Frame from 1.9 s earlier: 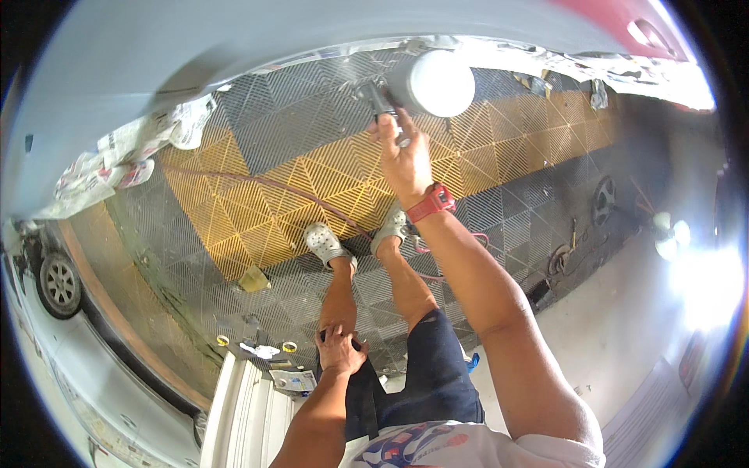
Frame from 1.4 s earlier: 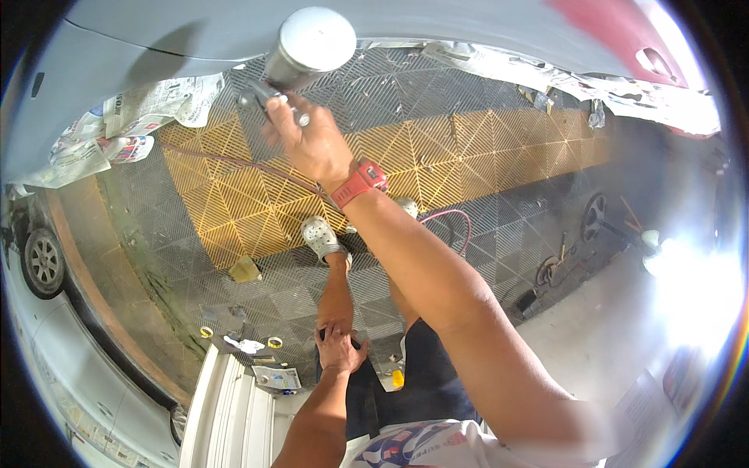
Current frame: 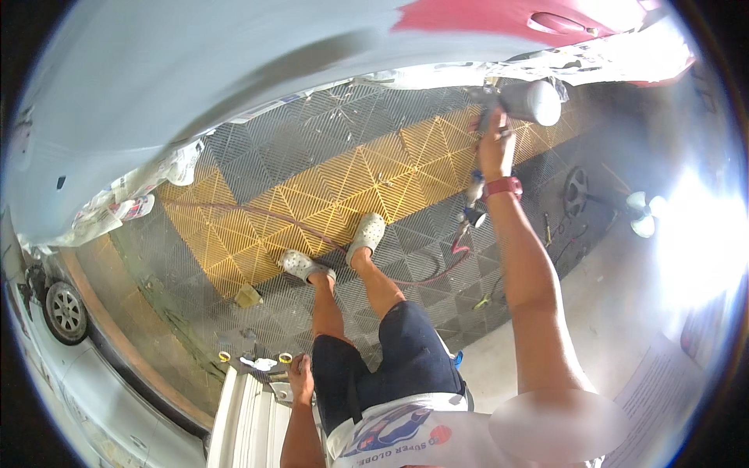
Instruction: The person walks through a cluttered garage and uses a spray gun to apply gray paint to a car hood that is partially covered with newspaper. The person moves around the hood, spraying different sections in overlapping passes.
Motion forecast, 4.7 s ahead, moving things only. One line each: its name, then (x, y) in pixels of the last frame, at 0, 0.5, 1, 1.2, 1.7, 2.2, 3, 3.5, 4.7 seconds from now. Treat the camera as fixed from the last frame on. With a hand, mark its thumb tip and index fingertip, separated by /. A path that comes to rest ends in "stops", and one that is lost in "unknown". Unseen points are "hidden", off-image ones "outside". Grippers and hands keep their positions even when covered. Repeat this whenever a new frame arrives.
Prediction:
paint spray gun with silver cup and air hose: (510, 103) (279, 143) (224, 146) (326, 116) (525, 103) (591, 107) (270, 140) (181, 155) (610, 104)
left hand: (306, 356)/(304, 355) (284, 369)/(286, 365) (276, 374)/(282, 373) (275, 368)/(279, 365) (288, 351)/(288, 348) (292, 348)/(291, 343) (248, 361)/(251, 356) (243, 364)/(246, 360) (282, 333)/(278, 325)
right hand: (498, 106)/(477, 119) (251, 169)/(269, 151) (208, 173)/(221, 161) (296, 143)/(308, 131) (508, 111)/(490, 124) (584, 99)/(562, 104) (243, 177)/(262, 157) (167, 194)/(191, 176) (604, 97)/(583, 101)

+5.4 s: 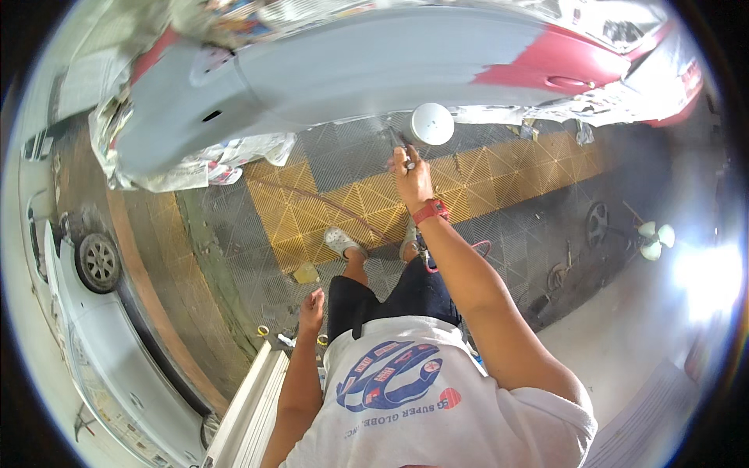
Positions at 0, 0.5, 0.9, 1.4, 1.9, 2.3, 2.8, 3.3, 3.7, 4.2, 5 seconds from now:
paint spray gun with silver cup and air hose: (417, 132) (321, 129) (460, 124) (514, 133) (337, 134) (415, 108) (558, 123) (446, 105) (315, 97) (510, 89) (495, 76)
left hand: (322, 294)/(320, 291) (274, 315)/(274, 315) (280, 292)/(282, 287) (281, 289)/(279, 289) (282, 287)/(281, 286) (287, 287)/(285, 287) (286, 272)/(283, 272) (285, 280)/(282, 280) (286, 282)/(281, 280) (291, 274)/(287, 273) (288, 274)/(284, 274)
right hand: (395, 148)/(402, 146) (306, 149)/(310, 153) (440, 136)/(436, 144) (494, 135)/(482, 144) (317, 161)/(332, 153) (392, 128)/(394, 128) (544, 126)/(528, 132) (422, 122)/(421, 125) (293, 130)/(302, 126) (486, 105)/(477, 108) (469, 91)/(457, 101)

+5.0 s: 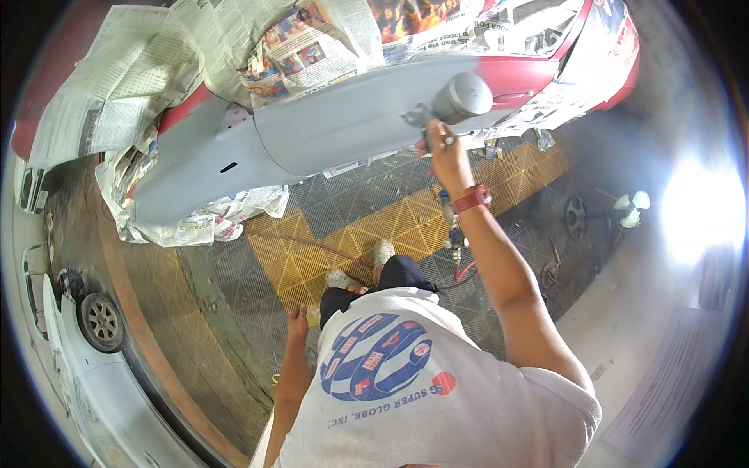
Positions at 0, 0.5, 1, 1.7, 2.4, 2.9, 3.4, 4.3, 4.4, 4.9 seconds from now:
paint spray gun with silver cup and air hose: (445, 109) (315, 121) (449, 91) (535, 89) (443, 91) (405, 92) (304, 110) (517, 82) (530, 85) (468, 119)
left hand: (304, 304)/(299, 307) (308, 312)/(302, 314) (309, 305)/(304, 309) (304, 229)/(298, 231) (299, 70)/(304, 78) (292, 78)/(299, 75) (251, 272)/(259, 265) (285, 297)/(287, 296) (288, 297)/(289, 295) (311, 325)/(312, 323)
right hand: (429, 123)/(422, 133) (305, 141)/(305, 149) (436, 103)/(428, 110) (524, 84)/(510, 94) (430, 97)/(416, 109) (391, 98)/(380, 112) (288, 121)/(290, 137) (510, 80)/(491, 95) (523, 82)/(504, 94) (458, 131)/(446, 142)

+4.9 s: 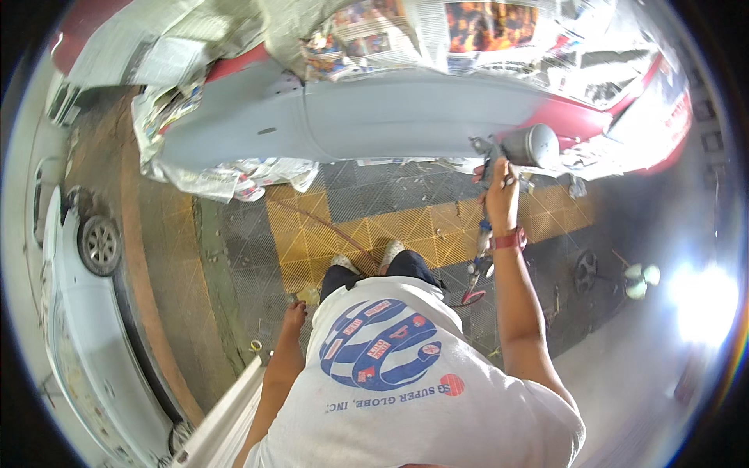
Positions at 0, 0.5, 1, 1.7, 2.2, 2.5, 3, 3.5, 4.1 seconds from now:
paint spray gun with silver cup and air hose: (511, 149) (385, 104) (278, 99) (218, 93) (210, 70) (250, 56) (231, 63) (200, 72) (277, 89)
left hand: (303, 304)/(304, 303) (292, 299)/(292, 297) (229, 305)/(233, 303) (228, 277)/(232, 275) (196, 280)/(200, 279) (180, 256)/(184, 255) (211, 235)/(214, 233) (198, 260)/(203, 260) (199, 245)/(203, 244)
right hand: (499, 157)/(484, 165) (367, 116)/(361, 127) (266, 113)/(270, 127) (200, 109)/(215, 117) (195, 78)/(214, 90) (230, 61)/(258, 80) (209, 74)/(234, 89) (182, 82)/(203, 94) (253, 97)/(275, 108)

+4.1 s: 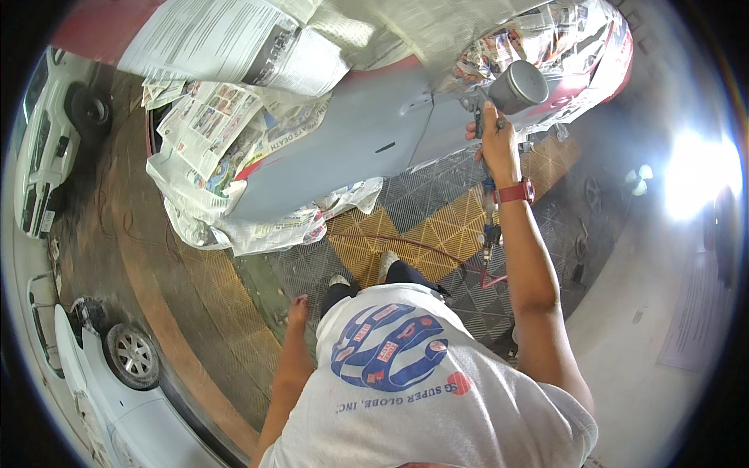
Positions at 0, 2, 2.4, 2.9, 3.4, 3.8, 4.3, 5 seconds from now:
paint spray gun with silver cup and air hose: (500, 98) (475, 133) (352, 158) (268, 196) (414, 152) (486, 134) (368, 184) (246, 230)
left hand: (306, 299)/(307, 297) (297, 327)/(299, 324) (297, 327)/(299, 324) (298, 349)/(300, 346) (303, 332)/(305, 330) (307, 344)/(308, 341) (317, 363)/(318, 361) (285, 389)/(287, 387)
right hand: (487, 103)/(475, 113) (458, 133)/(451, 145) (336, 179)/(338, 182) (260, 217)/(269, 215) (401, 169)/(400, 172) (473, 139)/(465, 145) (353, 203)/(356, 201) (237, 249)/(245, 237)

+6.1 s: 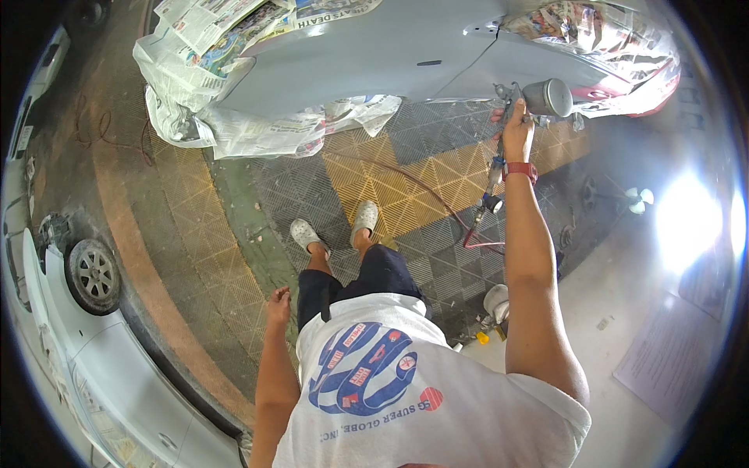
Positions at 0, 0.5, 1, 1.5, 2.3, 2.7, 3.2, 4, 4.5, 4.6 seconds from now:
paint spray gun with silver cup and air hose: (529, 101) (420, 110) (270, 129) (405, 114) (483, 115) (354, 132) (344, 127) (476, 126) (435, 137) (413, 140)
left hand: (286, 292)/(286, 286) (282, 296)/(282, 292) (268, 308)/(268, 304) (276, 300)/(277, 295) (308, 297)/(307, 291) (319, 300)/(317, 295) (315, 315)/(311, 311) (344, 308)/(334, 297) (352, 310)/(345, 297) (348, 312)/(342, 299)
right hand: (517, 99)/(503, 105) (394, 128)/(391, 129) (254, 152)/(263, 138) (382, 131)/(382, 132) (465, 119)/(457, 125) (338, 153)/(343, 139) (332, 150)/(335, 136) (466, 126)/(455, 132) (418, 144)/(406, 147) (395, 151)/(386, 154)

